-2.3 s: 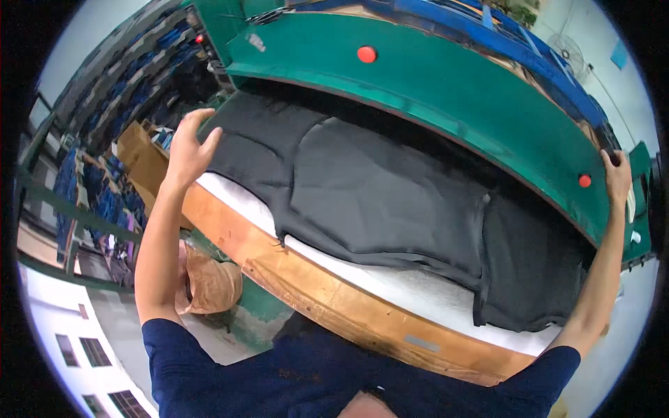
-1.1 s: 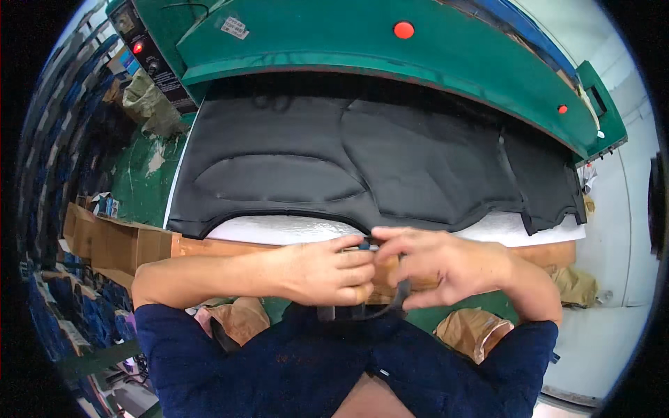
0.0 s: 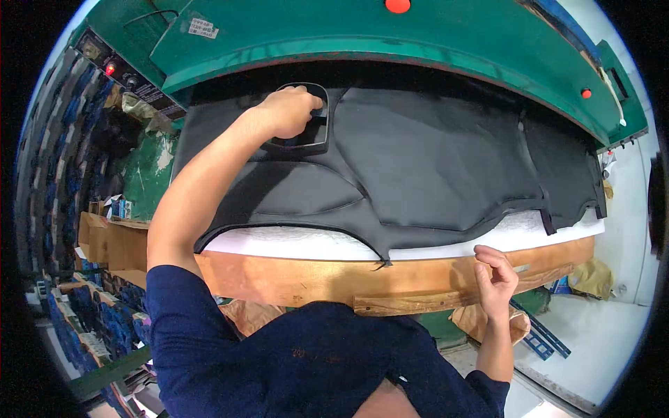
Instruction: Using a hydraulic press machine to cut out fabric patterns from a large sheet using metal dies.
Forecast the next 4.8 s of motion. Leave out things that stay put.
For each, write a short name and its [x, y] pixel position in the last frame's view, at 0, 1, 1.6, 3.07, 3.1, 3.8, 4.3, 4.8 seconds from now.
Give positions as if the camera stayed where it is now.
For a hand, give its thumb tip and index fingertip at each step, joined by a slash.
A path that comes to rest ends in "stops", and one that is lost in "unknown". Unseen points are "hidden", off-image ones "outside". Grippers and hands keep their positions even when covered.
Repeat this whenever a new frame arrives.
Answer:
small D-shaped metal cutting die: [298, 119] [299, 121] [295, 116] [291, 159] stops
wooden sliding press tray: [387, 280] [382, 282] [388, 275] [408, 263] [409, 263] [438, 253] [460, 257] [460, 257]
left hand: [305, 120]/[314, 109] [263, 132]/[268, 98] [266, 124]/[261, 95] [377, 278]/[377, 273] [378, 274]/[378, 270] [375, 259]/[372, 259] [379, 100]/[373, 109] [381, 112]/[369, 109]
right hand: [477, 267]/[479, 257] [496, 275]/[496, 272] [498, 275]/[494, 273] [529, 264]/[524, 265] [529, 261]/[524, 263] [530, 242]/[528, 244] [585, 152]/[581, 158] [582, 153]/[579, 158]

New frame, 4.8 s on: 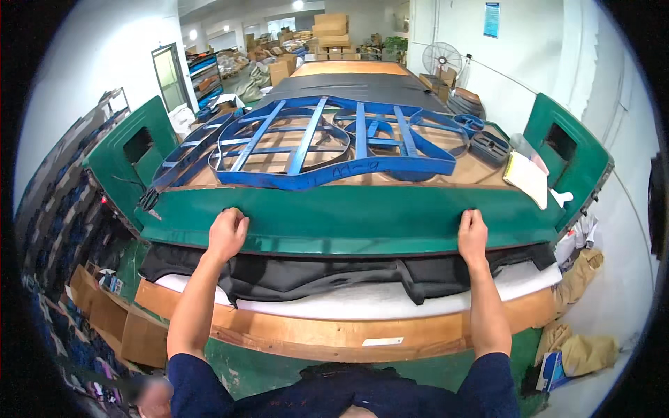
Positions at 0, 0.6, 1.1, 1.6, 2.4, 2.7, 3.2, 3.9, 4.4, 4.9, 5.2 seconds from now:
small D-shaped metal cutting die: [202, 242] [202, 242] [202, 242] [202, 242] [202, 242] [202, 242] [203, 242] [217, 246] [216, 238] [180, 223] [176, 232]
wooden sliding press tray: [340, 334] [324, 330] [312, 320] [292, 333] [294, 352] [284, 358] [222, 346] stops
left hand: [244, 221]/[239, 220] [257, 328]/[253, 329] [266, 328]/[261, 327] [264, 338]/[260, 336] [253, 355]/[250, 353] [250, 362]/[248, 355] [206, 243]/[202, 237] [211, 247]/[209, 244] [211, 246]/[209, 243] [181, 204]/[183, 202] [192, 218]/[198, 218]
right hand: [465, 213]/[466, 221] [352, 348]/[356, 343] [352, 335]/[361, 334] [352, 349]/[359, 346] [345, 375]/[349, 367] [345, 372]/[348, 363] [213, 258]/[215, 247] [220, 247]/[223, 239] [217, 240]/[214, 234] [179, 216]/[184, 218] [175, 235]/[176, 234]

